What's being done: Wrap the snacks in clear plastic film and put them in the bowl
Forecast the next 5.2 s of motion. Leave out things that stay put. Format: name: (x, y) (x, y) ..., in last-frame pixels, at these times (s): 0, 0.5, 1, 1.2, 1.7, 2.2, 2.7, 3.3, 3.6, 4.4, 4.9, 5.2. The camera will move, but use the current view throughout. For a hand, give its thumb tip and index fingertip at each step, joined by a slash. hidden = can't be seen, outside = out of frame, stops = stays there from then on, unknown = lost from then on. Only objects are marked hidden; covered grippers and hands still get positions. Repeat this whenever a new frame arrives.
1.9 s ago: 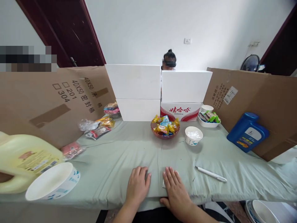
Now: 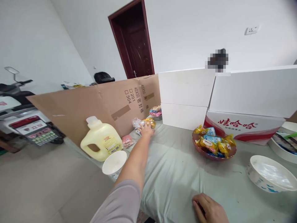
yellow snack packet: (151, 125) (151, 124) (157, 132) (163, 141) (185, 171) (221, 210) outside outside outside (217, 221) stops
clear plastic film: (151, 125) (151, 124) (157, 132) (163, 141) (186, 173) (230, 221) outside outside outside outside outside outside
red and brown snack packet: (141, 131) (147, 135) (153, 139) (154, 149) (151, 167) stops
clear plastic film: (141, 131) (147, 135) (153, 139) (154, 149) (151, 167) stops
white snack packet in clear film: (137, 123) (138, 124) (143, 133) (148, 137) (153, 149) (153, 146) stops
left hand: (156, 129)/(151, 123) (154, 123)/(147, 120) (159, 135)/(154, 130) (164, 146)/(159, 137) (180, 173)/(179, 161) (207, 203)/(209, 182) outside outside/(213, 214) outside/(216, 217) outside (192, 209)/(198, 213) outside

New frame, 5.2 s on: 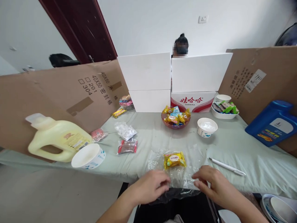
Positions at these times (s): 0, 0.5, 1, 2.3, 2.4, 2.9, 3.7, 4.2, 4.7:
yellow snack packet: (174, 160) (170, 133) (173, 118) stops
clear plastic film: (174, 173) (169, 166) (170, 163) (169, 165) (168, 164) (166, 167) (163, 165) (169, 163) (177, 165)
left hand: (168, 187)/(173, 185) (171, 137)/(171, 128) (190, 150)/(190, 145) (150, 166)/(151, 168) (149, 166)/(150, 168) (144, 165)/(144, 166) (143, 157)/(144, 158) (160, 164)/(161, 160) (175, 165)/(176, 154)
right hand: (194, 181)/(190, 179) (189, 162)/(186, 155) (190, 161)/(186, 155) (200, 183)/(196, 182) (195, 179)/(193, 181) (189, 163)/(187, 166) (183, 152)/(184, 155) (187, 152)/(187, 153) (186, 156)/(182, 152)

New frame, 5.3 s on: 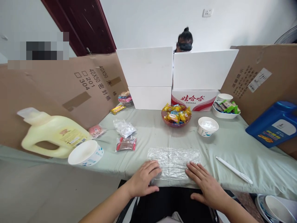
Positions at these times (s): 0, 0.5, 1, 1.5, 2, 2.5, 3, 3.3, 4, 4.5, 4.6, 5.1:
clear plastic film: (174, 164) (176, 160) (175, 158) (175, 157) (177, 153) (180, 172) (178, 164) (177, 160) (177, 159) (178, 160) stops
left hand: (158, 184)/(161, 170) (154, 154)/(155, 156) (156, 151)/(156, 153) (161, 149)/(162, 145) (165, 159)/(163, 147) (174, 160)/(173, 156) (179, 176)/(183, 166) (176, 171)/(181, 170) (175, 165)/(176, 157) (177, 168)/(179, 154) (177, 168)/(179, 155) (173, 151)/(172, 144)
right hand: (191, 192)/(186, 170) (197, 159)/(195, 161) (195, 154)/(196, 158) (187, 156)/(188, 151) (187, 166)/(191, 150) (202, 192)/(194, 187) (183, 158)/(180, 160) (177, 148)/(177, 150) (178, 148)/(177, 145) (183, 162)/(182, 149) (189, 164)/(184, 153) (184, 184)/(177, 170)

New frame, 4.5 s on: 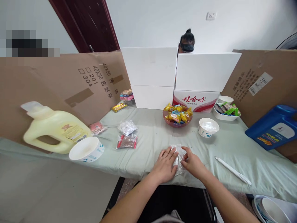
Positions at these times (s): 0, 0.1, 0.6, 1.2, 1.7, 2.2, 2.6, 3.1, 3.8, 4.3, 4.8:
clear plastic film: (179, 159) (180, 160) (178, 160) (181, 170) (175, 160) (180, 160) (179, 160) (178, 163) (202, 129) (210, 127) (210, 127)
red and brown snack packet: (127, 142) (127, 142) (127, 142) (127, 142) (127, 142) (127, 142) (127, 142) (127, 142) (127, 142) (130, 142) (155, 157)
clear plastic film: (127, 142) (127, 142) (127, 142) (127, 142) (127, 142) (127, 142) (127, 142) (127, 142) (127, 142) (130, 142) (155, 157)
white pen-shaped cutter: (233, 170) (233, 170) (233, 170) (233, 170) (233, 170) (233, 170) (233, 170) (233, 170) (233, 170) (233, 170) (227, 166)
left hand: (177, 166)/(179, 153) (178, 167)/(180, 154) (173, 150)/(173, 143) (180, 167)/(180, 166) (170, 166)/(175, 149) (174, 165)/(176, 167) (174, 165)/(176, 167) (168, 161)/(171, 160) (170, 163)/(173, 165) (129, 141)/(128, 138) (152, 155)/(148, 141)
right hand: (183, 161)/(182, 148) (189, 164)/(184, 153) (184, 183)/(177, 169) (185, 182)/(177, 178) (181, 155)/(179, 156) (187, 155)/(186, 153) (172, 171)/(175, 155) (174, 179)/(174, 160) (201, 134)/(204, 128) unknown

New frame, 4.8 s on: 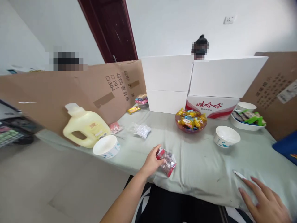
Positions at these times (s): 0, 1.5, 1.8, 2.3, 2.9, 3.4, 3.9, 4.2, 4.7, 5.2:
red and brown snack packet: (167, 161) (181, 168) (184, 168) (184, 168) (187, 164) (177, 152) (182, 109) (194, 117) stops
clear plastic film: (167, 161) (181, 168) (185, 170) (184, 178) (185, 185) (180, 174) (179, 167) (180, 169) (186, 176) (181, 175)
white pen-shaped cutter: (251, 184) (239, 182) stops
left hand: (164, 159)/(161, 144) (174, 163)/(175, 162) (152, 157)/(152, 156) (177, 198)/(182, 189) (187, 175)/(187, 161) (180, 159)/(182, 151) (186, 114)/(185, 108) (194, 127)/(196, 118) (180, 170)/(183, 158) (170, 152)/(169, 143)
right hand: (242, 192)/(243, 181) (190, 174)/(187, 162) (224, 177)/(220, 172) (199, 197)/(196, 177) (193, 177)/(194, 165) (191, 183)/(191, 162) (190, 183)/(190, 162) (190, 182)/(190, 162) (193, 183)/(192, 172) (188, 162)/(193, 149)

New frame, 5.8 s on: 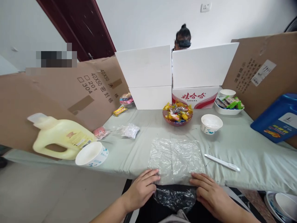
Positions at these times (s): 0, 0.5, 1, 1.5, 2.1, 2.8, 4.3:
clear plastic film: (176, 168) (175, 166) (177, 163) (173, 165) (171, 166) (174, 164) (178, 161)
left hand: (153, 192)/(158, 191) (161, 176)/(161, 176) (166, 171)/(165, 159) (153, 167)/(152, 167) (147, 164)/(147, 162) (176, 178)/(173, 155) (157, 153)/(157, 154)
right hand: (199, 195)/(196, 199) (186, 201)/(178, 193) (190, 182)/(196, 177) (196, 152)/(195, 153) (194, 156)/(191, 151) (182, 163)/(178, 153) (199, 158)/(199, 160)

